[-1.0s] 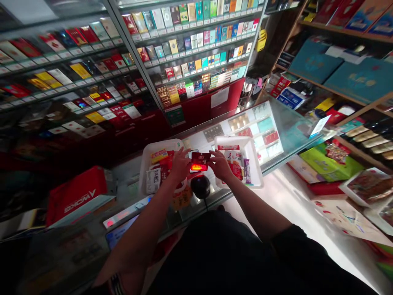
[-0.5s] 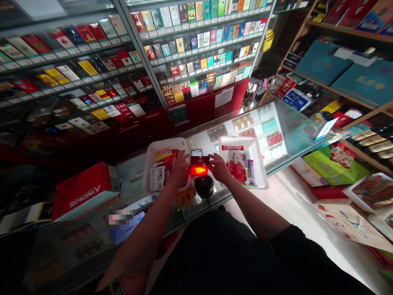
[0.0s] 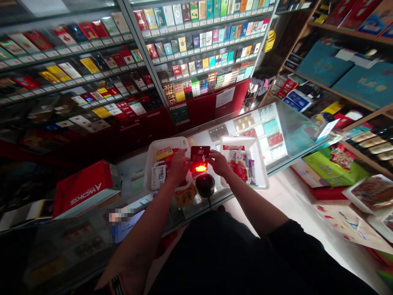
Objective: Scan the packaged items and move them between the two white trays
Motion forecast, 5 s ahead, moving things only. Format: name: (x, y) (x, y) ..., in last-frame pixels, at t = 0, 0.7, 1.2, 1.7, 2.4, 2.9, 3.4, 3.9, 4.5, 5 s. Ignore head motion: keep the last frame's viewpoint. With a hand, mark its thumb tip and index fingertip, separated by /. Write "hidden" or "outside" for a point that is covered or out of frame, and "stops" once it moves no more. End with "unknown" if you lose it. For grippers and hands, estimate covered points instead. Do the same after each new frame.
dark red snack packet: (200, 157) (203, 159) (200, 159) (201, 158) (174, 158) (162, 168) (160, 168) stops
left hand: (190, 162)/(193, 162) (192, 168)/(194, 168) (189, 168)/(191, 169) (189, 168)/(191, 168) (162, 169)/(164, 170) (153, 173)/(152, 172) (177, 164)/(177, 161) (220, 161)/(220, 159) (240, 169)/(238, 166) (241, 163)/(239, 163)
right hand: (207, 159)/(204, 161) (208, 162)/(206, 164) (206, 163)/(204, 164) (206, 160)/(204, 161) (180, 159)/(182, 164) (166, 169)/(170, 173) (188, 158)/(189, 164) (230, 156)/(229, 158) (245, 157)/(244, 157) (243, 161)/(243, 161)

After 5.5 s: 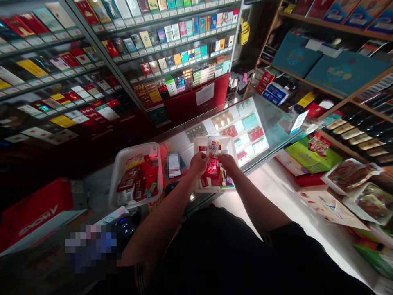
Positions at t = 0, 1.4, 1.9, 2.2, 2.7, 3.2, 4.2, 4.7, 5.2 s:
white and red snack pouch: (212, 159) (169, 167) (157, 165) (141, 170) (127, 178) stops
left hand: (208, 158)/(207, 160) (154, 171)/(157, 172) (139, 171)/(142, 173) (124, 176)/(127, 179) (111, 181)/(115, 184) (111, 182)/(114, 181) (188, 170)/(190, 165) (212, 172)/(211, 169) unknown
right hand: (216, 155)/(214, 159) (178, 167)/(175, 168) (165, 164)/(163, 168) (150, 168)/(151, 173) (129, 176)/(134, 180) (126, 181)/(135, 181) (198, 164)/(202, 160) (215, 167)/(220, 169) (216, 165)/(217, 166)

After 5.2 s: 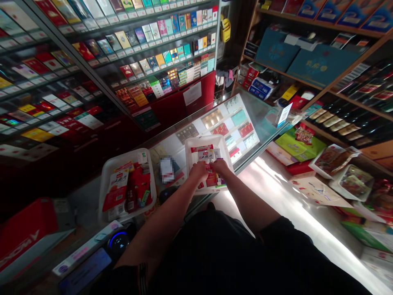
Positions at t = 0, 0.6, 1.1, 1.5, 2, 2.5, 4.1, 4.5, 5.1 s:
white and red snack pouch: (208, 163) (203, 154) (192, 150) (177, 159) (174, 170) (174, 172) (117, 192) (115, 191) (114, 189)
right hand: (209, 165)/(211, 166) (209, 153)/(213, 158) (197, 149)/(201, 156) (185, 160)/(187, 157) (184, 169)/(185, 161) (185, 171)/(184, 166) (123, 184)/(125, 187) (121, 186)/(122, 190) (139, 177)/(140, 181)

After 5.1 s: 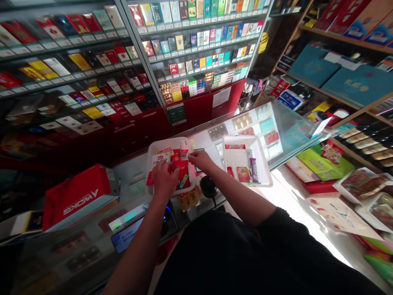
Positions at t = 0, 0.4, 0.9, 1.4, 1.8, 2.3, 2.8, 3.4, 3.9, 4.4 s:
red snack stick: (231, 173) (231, 173) hidden hidden hidden hidden (237, 159) (232, 151) (217, 152) (205, 161)
left hand: (177, 168)/(174, 164) (220, 167)/(218, 160) (236, 172)/(237, 167) (234, 179)/(234, 170) (232, 176)/(233, 167) (232, 170)/(233, 165) unknown
right hand: (188, 158)/(188, 162) (227, 156)/(225, 157) (238, 179)/(236, 170) (235, 180)/(236, 170) (233, 178)/(234, 166) (231, 176)/(233, 165) (240, 166)/(239, 166) (239, 158)/(235, 157) (231, 151)/(222, 153) (218, 158)/(211, 160)

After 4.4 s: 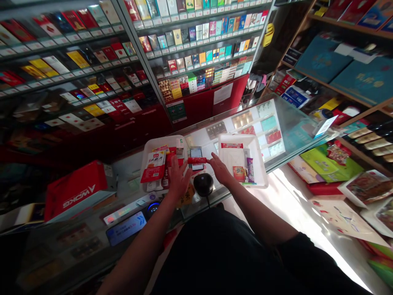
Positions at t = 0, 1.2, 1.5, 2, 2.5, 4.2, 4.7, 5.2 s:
red snack stick: (198, 161) (181, 163) (170, 167) hidden hidden hidden hidden hidden
small square packet with orange front and white back: (239, 173) (239, 173) (239, 173) (239, 173) (239, 173) (234, 164) (235, 160) (229, 154)
left hand: (190, 168)/(189, 160) (178, 170)/(176, 164) (169, 178)/(170, 176) (165, 185)/(166, 180) (189, 177)/(186, 169) unknown
right hand: (209, 158)/(204, 159) (192, 158)/(190, 162) (174, 159)/(177, 168) (167, 167)/(168, 171) (193, 160)/(190, 164) (242, 163)/(240, 164) (244, 161)/(240, 163) (237, 155)/(234, 153)

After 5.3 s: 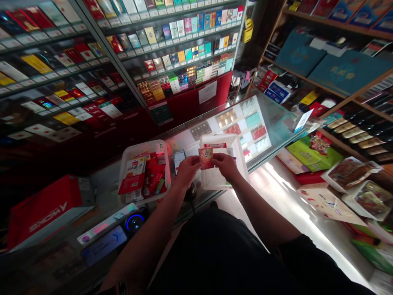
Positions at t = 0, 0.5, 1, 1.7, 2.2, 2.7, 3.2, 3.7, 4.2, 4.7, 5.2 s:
small square packet with orange front and white back: (206, 158) (191, 166) (180, 169) (181, 164) (176, 163) (177, 166) (176, 165) (152, 165) (135, 178) (138, 178) (141, 177)
left hand: (204, 163)/(203, 159) (188, 169)/(190, 166) (179, 173)/(179, 167) (180, 177)/(179, 164) (179, 182)/(174, 163) unknown
right hand: (211, 160)/(209, 157) (194, 159)/(191, 165) unknown

